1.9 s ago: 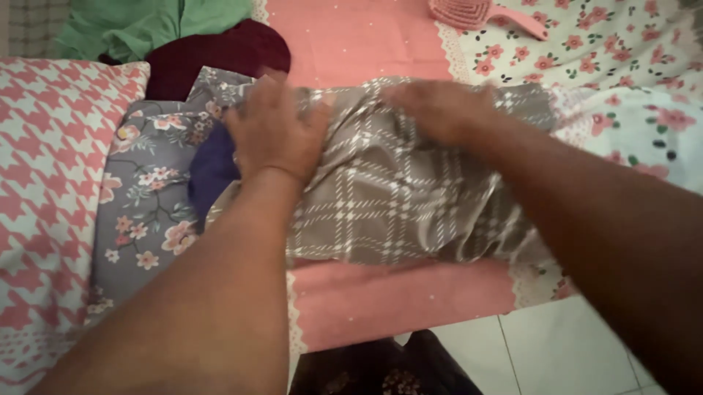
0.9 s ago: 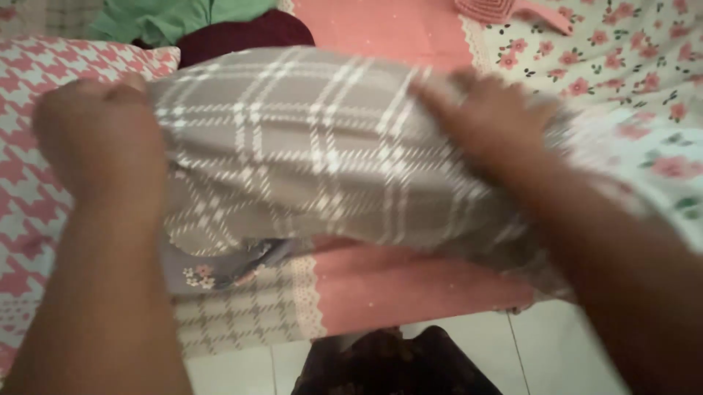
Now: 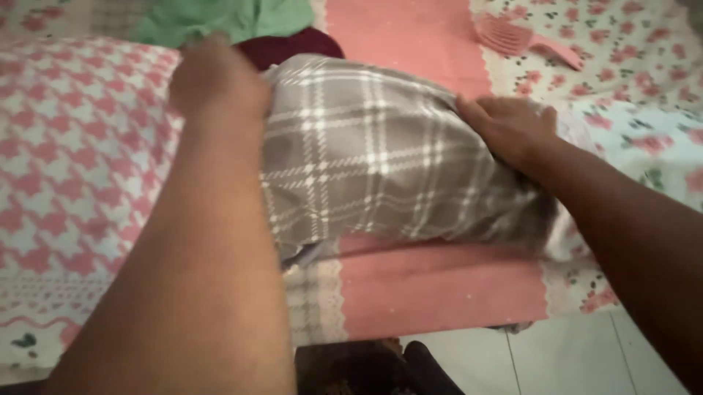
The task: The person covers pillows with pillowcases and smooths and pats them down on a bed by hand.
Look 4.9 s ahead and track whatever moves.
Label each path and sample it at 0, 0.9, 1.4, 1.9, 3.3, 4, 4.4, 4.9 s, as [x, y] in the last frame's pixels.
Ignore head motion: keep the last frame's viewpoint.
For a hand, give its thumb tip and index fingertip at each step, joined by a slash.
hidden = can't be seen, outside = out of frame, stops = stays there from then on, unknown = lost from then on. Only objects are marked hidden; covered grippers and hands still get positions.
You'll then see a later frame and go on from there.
long bolster pillow in grey plaid and floral pillowcase: [450, 159] [448, 190] [454, 192] [456, 167] [475, 176] [476, 176] [474, 177] [461, 185]
left hand: [251, 78]/[239, 68] [378, 125]/[350, 95] [376, 137]/[342, 99] [284, 97]/[247, 103] [397, 131]/[357, 86] [390, 128]/[357, 92] unknown
right hand: [457, 92]/[468, 98] [416, 145]/[423, 137] [401, 142]/[424, 113] [493, 113]/[529, 121] [405, 128]/[441, 94] [411, 127]/[437, 95] [422, 99]/[446, 126] [413, 120]/[443, 97]

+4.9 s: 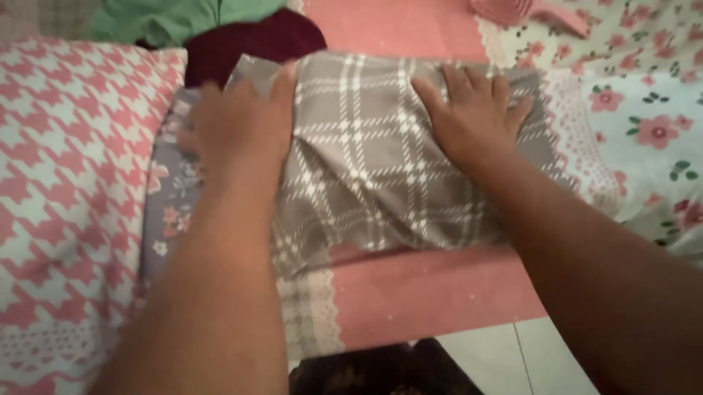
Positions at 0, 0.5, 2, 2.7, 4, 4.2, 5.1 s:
long bolster pillow in grey plaid and floral pillowcase: [467, 159] [455, 139] [462, 144] [481, 125] [459, 206] [472, 153] [469, 190]
left hand: [276, 62]/[240, 77] [343, 52]/[302, 36] [378, 106]/[344, 62] [333, 19]/[295, 27] [359, 74]/[294, 68] [366, 91]/[303, 79] [383, 122]/[338, 94]
right hand: [414, 85]/[448, 59] [422, 80]/[451, 53] [445, 88]/[474, 53] [469, 31]/[508, 28] [454, 149]/[470, 145] [510, 119]/[502, 89] [420, 126]/[449, 90]

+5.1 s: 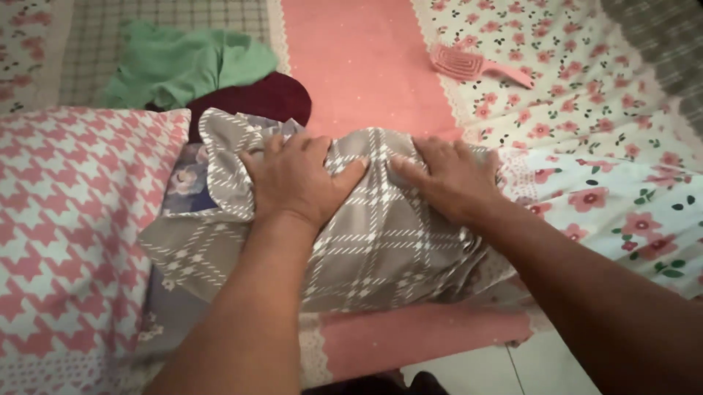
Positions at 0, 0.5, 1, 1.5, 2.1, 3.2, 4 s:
long bolster pillow in grey plaid and floral pillowcase: [445, 219] [453, 198] [475, 169] [459, 196] [446, 202] [451, 197] [445, 194]
left hand: [367, 163]/[329, 141] [295, 107]/[272, 107] [309, 106]/[301, 109] [275, 130]/[269, 133] [356, 164]/[314, 127] [360, 164]/[321, 127] unknown
right hand: [400, 166]/[425, 135] [468, 130]/[492, 138] [497, 103]/[512, 81] [408, 132]/[425, 122] [383, 159]/[410, 132] [378, 149]/[412, 119] [378, 148]/[409, 120]

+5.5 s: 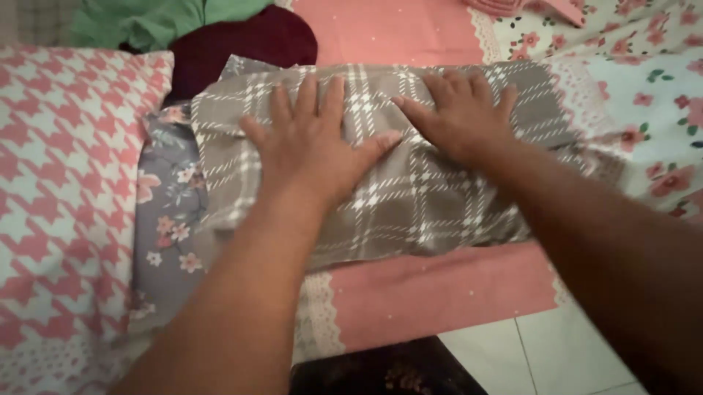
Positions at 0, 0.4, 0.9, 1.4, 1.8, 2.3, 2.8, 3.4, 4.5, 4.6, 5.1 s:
long bolster pillow in grey plaid and floral pillowcase: [461, 156] [461, 158] [464, 146] [470, 155] [474, 154] [449, 161] [461, 163] [450, 158] [482, 158] [479, 159] [467, 161]
left hand: [382, 124]/[323, 72] [388, 142]/[329, 86] [355, 107]/[328, 72] [328, 82]/[293, 67] [194, 55]/[166, 55] [394, 122]/[360, 76] [389, 129]/[358, 83] [401, 121]/[353, 77] [357, 104]/[343, 107] [386, 111]/[353, 97] [421, 146]/[354, 84]
right hand: [396, 104]/[427, 69] [379, 117]/[405, 76] [426, 87]/[447, 61] [488, 97]/[509, 70] [502, 71]/[512, 72] [430, 108]/[453, 71] [426, 123]/[447, 78] [419, 105]/[442, 72] [515, 76]/[552, 53] [498, 81]/[535, 57] [429, 112]/[462, 74]

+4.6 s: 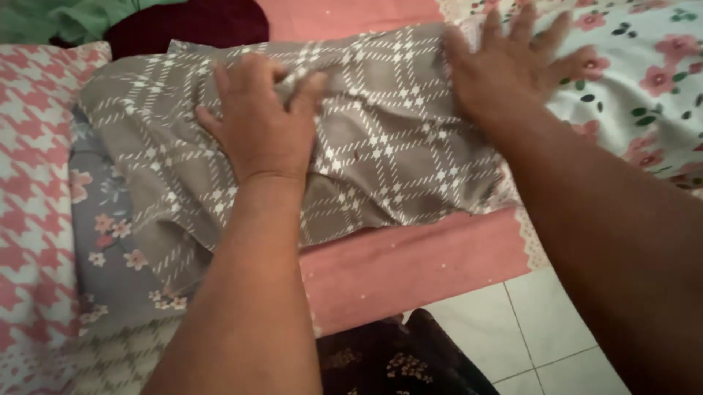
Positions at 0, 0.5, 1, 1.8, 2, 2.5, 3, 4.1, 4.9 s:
long bolster pillow in grey plaid and floral pillowcase: [428, 125] [415, 127] [410, 125] [416, 121] [411, 119] [413, 119] [427, 117] [433, 103] [413, 109]
left hand: [322, 81]/[287, 69] [364, 115]/[288, 55] [351, 103]/[287, 53] [347, 93]/[287, 44] [344, 92]/[289, 47] [340, 91]/[283, 49] [338, 91]/[283, 50] [388, 44]/[334, 14] [483, 91]/[454, 36]
right hand: [440, 39]/[480, 11] [371, 79]/[405, 36] [376, 70]/[407, 28] [370, 67]/[401, 16] [362, 69]/[393, 23] [344, 75]/[381, 23] [409, 50]/[432, 23] [465, 36]/outside [524, 82]/[522, 42]

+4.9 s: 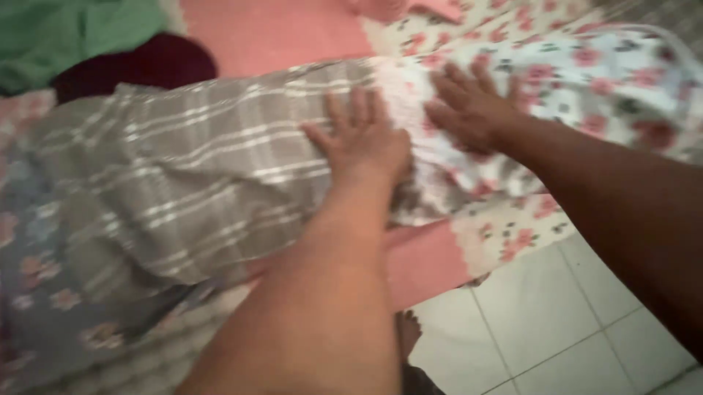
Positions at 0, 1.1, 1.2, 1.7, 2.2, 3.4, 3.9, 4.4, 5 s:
long bolster pillow in grey plaid and floral pillowcase: [346, 148] [381, 147] [378, 151] [369, 160] [373, 160] [380, 151] [402, 152] [404, 142] [404, 145]
left hand: [398, 132]/[370, 88] [429, 87]/[400, 65] [427, 92]/[396, 75] [433, 92]/[386, 72] [443, 93]/[394, 72] [462, 74]/[422, 63] [477, 88]/[443, 64] [466, 85]/[434, 63] [459, 89]/[428, 67]
right hand: [432, 120]/[428, 87] [503, 69]/[507, 45] [500, 65]/[498, 50] [521, 47]/[524, 51] [529, 58]/[533, 66] unknown

